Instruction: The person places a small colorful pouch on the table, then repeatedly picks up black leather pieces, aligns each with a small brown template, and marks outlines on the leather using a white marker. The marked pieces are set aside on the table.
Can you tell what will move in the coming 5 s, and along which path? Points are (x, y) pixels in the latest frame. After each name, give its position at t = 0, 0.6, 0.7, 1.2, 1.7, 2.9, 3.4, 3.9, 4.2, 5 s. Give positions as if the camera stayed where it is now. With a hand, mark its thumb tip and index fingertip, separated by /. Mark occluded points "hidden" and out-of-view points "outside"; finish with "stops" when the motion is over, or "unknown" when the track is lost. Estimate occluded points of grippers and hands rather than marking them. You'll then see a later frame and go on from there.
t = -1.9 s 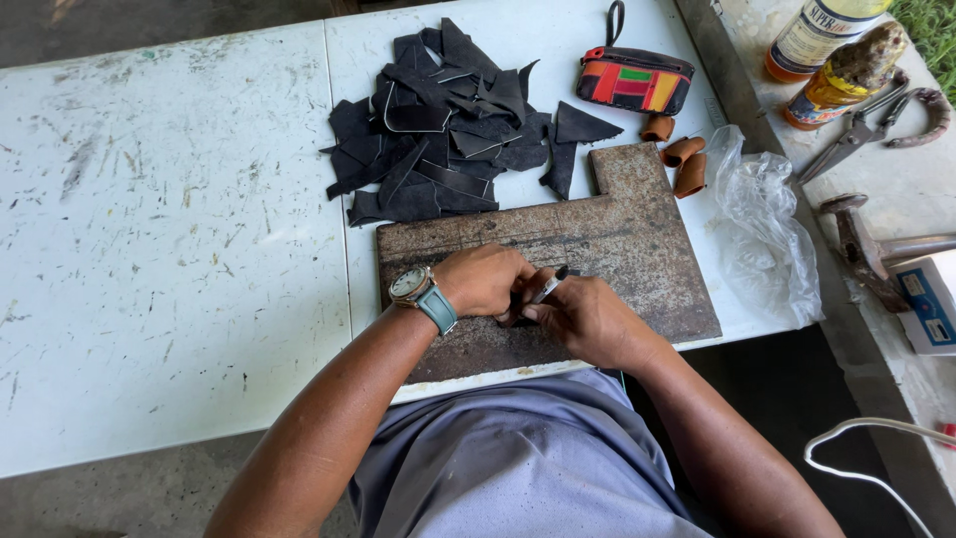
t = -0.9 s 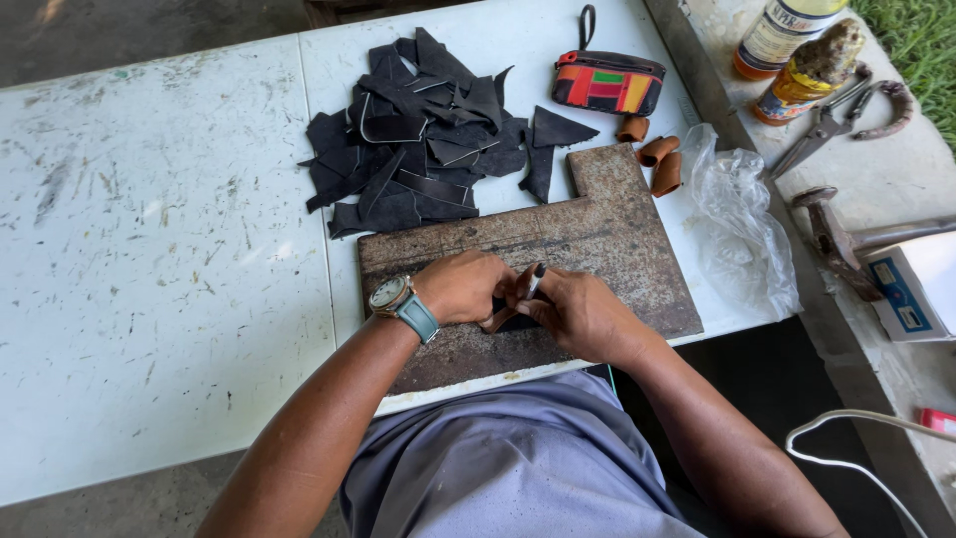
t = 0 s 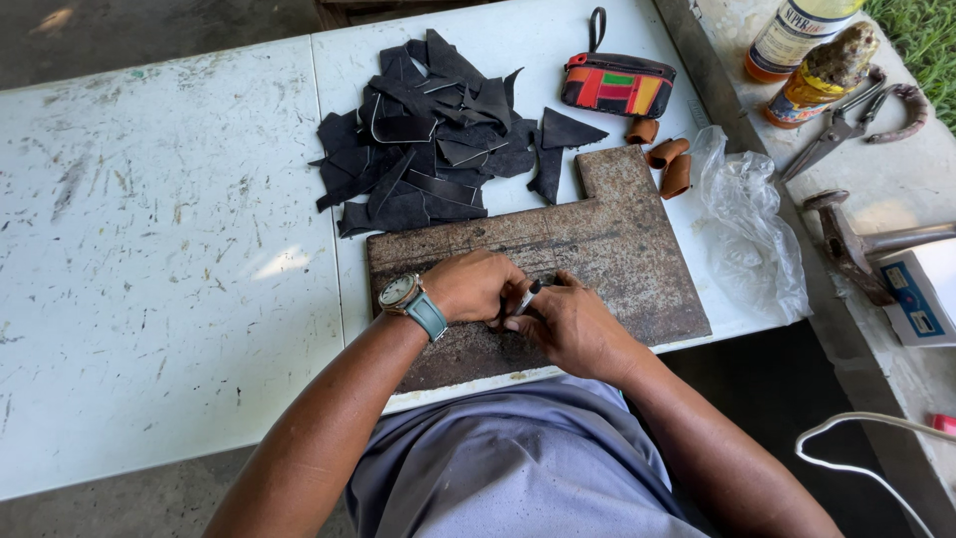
white marker pen with black end: (526, 299) (543, 281) (550, 277) (538, 295) (635, 218) (638, 228) (645, 231) (632, 240) (608, 260) (609, 174)
small brown template strip: (497, 320) (505, 318) (507, 316) (504, 300) (502, 180) hidden hidden hidden (310, 290) (364, 267)
jagged black leather piece: (506, 324) (521, 321) (523, 319) (520, 313) (546, 228) (536, 242) (550, 248) (536, 253) (342, 251) (310, 271)
left hand: (500, 322)/(519, 303) (503, 316)/(516, 303) (505, 314)/(516, 303) (510, 313)/(494, 291) (496, 195)/(492, 181) (493, 248)/(514, 229) (502, 254)/(527, 241) (486, 256)/(501, 268) (294, 261)/(317, 265) (367, 279)/(353, 246)
right hand: (520, 325)/(520, 314) (531, 308)/(531, 297) (538, 303)/(536, 290) (546, 305)/(558, 283) (596, 227)/(575, 227) (585, 226)/(560, 228) (602, 233)/(586, 234) (599, 246)/(569, 236) (615, 230)/(573, 229) (576, 200)/(583, 181)

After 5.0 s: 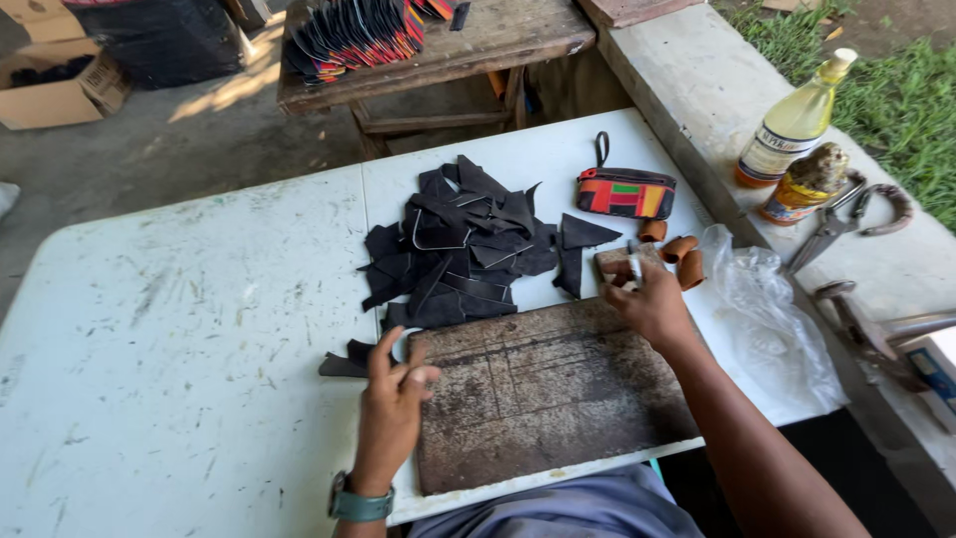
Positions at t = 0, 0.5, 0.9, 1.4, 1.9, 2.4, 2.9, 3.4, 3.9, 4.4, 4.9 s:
white marker pen with black end: (633, 265) (571, 219) (620, 221) (597, 340) (604, 351) (603, 360) (599, 378) (606, 384) (603, 401) (586, 453) (586, 454)
small brown template strip: (417, 356) (487, 380) (494, 361) (499, 366) (504, 371) (508, 375) (562, 407) (555, 413) stops
triangular black leather piece: (584, 232) (564, 235) (589, 240) (568, 373) (560, 394) (554, 386) (571, 393) (555, 391) stops
left hand: (420, 367)/(407, 337) (490, 386)/(492, 377) (496, 364)/(494, 355) (551, 358)/(551, 359) (533, 382)/(534, 384) (504, 380)/(500, 374) (556, 403)/(548, 395) (546, 412)/(529, 405) (548, 414)/(529, 405) (533, 410)/(534, 403) (539, 417)/(539, 412)
right hand: (605, 289)/(610, 271) (575, 244)/(577, 212) (596, 246)/(598, 242) (596, 377)/(582, 357) (587, 385)/(579, 371) (594, 404)/(594, 363) (594, 412)/(587, 384) (599, 412)/(591, 386) (598, 416)/(594, 394) (594, 457)/(570, 407) (594, 455)/(573, 408)

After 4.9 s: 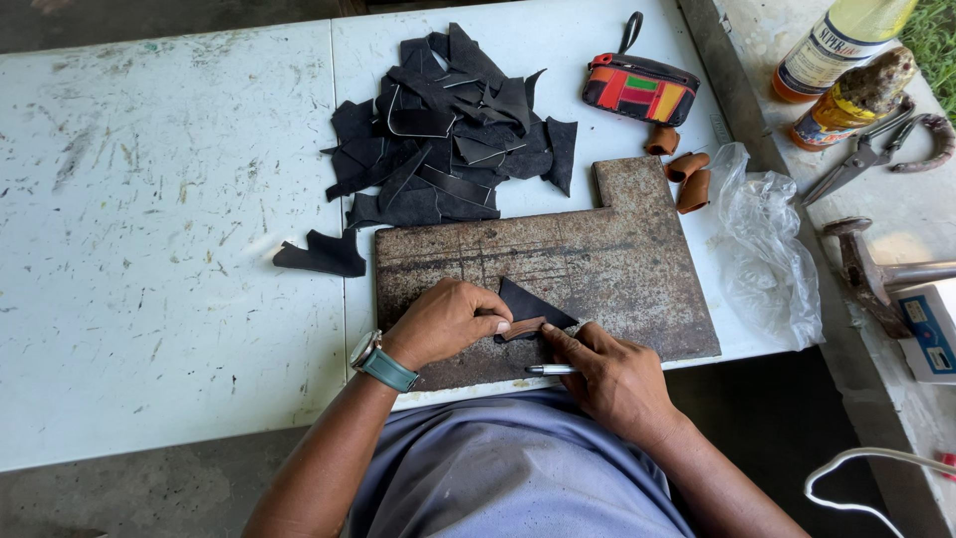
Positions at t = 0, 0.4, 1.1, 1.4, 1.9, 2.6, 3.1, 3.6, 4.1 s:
white marker pen with black end: (551, 369) (545, 368) (693, 307) (568, 279) (594, 272) (539, 282) (498, 299) (499, 286) (544, 275)
triangular black leather piece: (527, 305) (528, 301) (523, 300) (515, 298) (517, 298) (505, 297) (505, 330) (502, 326) (512, 300)
left hand: (507, 328)/(508, 323) (507, 330)/(503, 299) (525, 365)/(522, 327) (543, 378)/(533, 332) (525, 382)/(520, 329) (548, 381)/(526, 343) (548, 392)/(538, 374) (544, 384)/(535, 369) (532, 369)/(525, 331)
right hand: (559, 370)/(545, 323) (559, 377)/(547, 322) (648, 309)/(624, 290) (543, 305)/(540, 295) (564, 289)/(561, 282) (522, 311)/(522, 298) (490, 328)/(505, 316) (492, 317)/(497, 306) (534, 305)/(537, 294)

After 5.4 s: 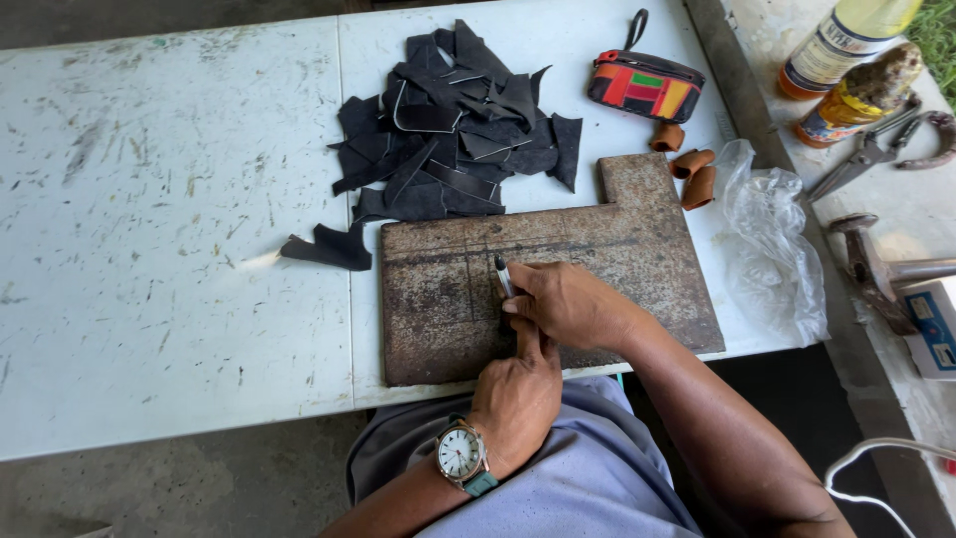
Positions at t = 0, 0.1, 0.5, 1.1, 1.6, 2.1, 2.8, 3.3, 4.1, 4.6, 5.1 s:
white marker pen with black end: (505, 279) (513, 276) (514, 280) (572, 284) (584, 303) (556, 309) (556, 309) (549, 311) (512, 297) (515, 283) (562, 274)
small brown template strip: hidden hidden hidden (542, 318) (545, 321) hidden hidden hidden hidden hidden (521, 317)
triangular black leather piece: (508, 318) (507, 318) (508, 322) (529, 295) (535, 298) (531, 293) (522, 323) (517, 324) (512, 338) (511, 330) (516, 296)
left hand: (541, 365)/(537, 328) (542, 362)/(534, 328) (535, 371)/(534, 330) (532, 353)/(537, 321) (510, 327)/(544, 322) (509, 325)/(530, 315) (507, 324)/(526, 317) (513, 324)/(531, 317) (556, 382)/(549, 379) (551, 382)/(542, 368) (533, 358)/(527, 337)
right hand: (505, 307)/(517, 294) (507, 307)/(514, 296) (515, 309)/(523, 299) (561, 311)/(562, 301) (568, 320)/(567, 309) (535, 335)/(534, 324) (534, 335)/(533, 331) (542, 330)/(542, 316) (505, 323)/(505, 310) (506, 314)/(513, 306) (549, 302)/(548, 290)

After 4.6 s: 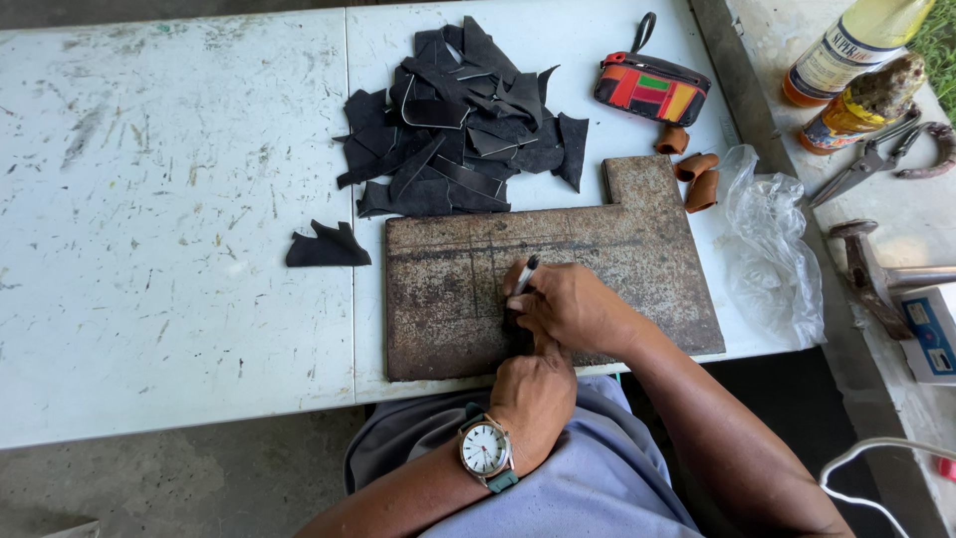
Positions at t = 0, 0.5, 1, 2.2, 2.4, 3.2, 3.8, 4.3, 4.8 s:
white marker pen with black end: (523, 278) (571, 270) (585, 287) (571, 306) (575, 303) (591, 304) (516, 281) (525, 273) (580, 273)
small brown template strip: hidden (526, 313) (551, 315) hidden hidden hidden hidden hidden (541, 313)
triangular black leather piece: (515, 326) (521, 291) (532, 290) (534, 294) (535, 292) (539, 294) (514, 327) (516, 325) (528, 293)
left hand: (554, 379)/(545, 365) (538, 354)/(532, 333) (537, 350)/(536, 319) (517, 315)/(541, 314) (518, 310)/(545, 312) (514, 312)/(546, 310) (556, 376)/(549, 363) (555, 372)/(545, 352) (542, 350)/(535, 328)
right hand: (513, 309)/(520, 302) (557, 298)/(556, 286) (571, 307)/(571, 297) (548, 326)/(550, 318) (554, 324)/(553, 312) (570, 313)/(571, 307) (507, 316)/(509, 304) (511, 301)/(511, 289) (563, 300)/(563, 288)

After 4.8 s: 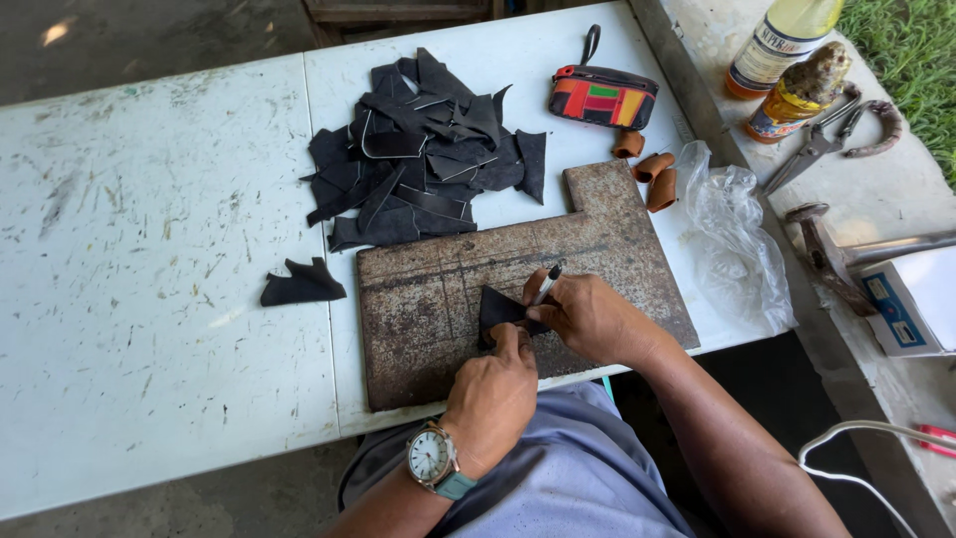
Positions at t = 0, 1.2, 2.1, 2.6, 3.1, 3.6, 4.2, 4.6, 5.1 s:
white marker pen with black end: (545, 285) (677, 258) (625, 214) (597, 252) (580, 304) (566, 290) (494, 336) (580, 298) (574, 377)
small brown template strip: (515, 327) (491, 307) hidden hidden (453, 290) (496, 313) (438, 288) (466, 303) (544, 327)
triangular black leather piece: (502, 309) (517, 315) (546, 227) (527, 268) (537, 329) (525, 334) (516, 348) (537, 311) (548, 306)
left hand: (519, 364)/(511, 343) (486, 317)/(481, 314) (509, 247)/(502, 223) (496, 286)/(482, 256) (440, 299)/(433, 281) (477, 319)/(478, 311) (426, 295)/(424, 286) (448, 310)/(444, 308) (531, 321)/(523, 310)
right hand: (531, 313)/(531, 302) (670, 260)/(653, 260) (599, 243)/(583, 244) (583, 274)/(576, 289) (582, 320)/(590, 322) (566, 317)/(572, 310) (516, 319)/(485, 324) (579, 316)/(584, 314) (595, 378)/(567, 338)

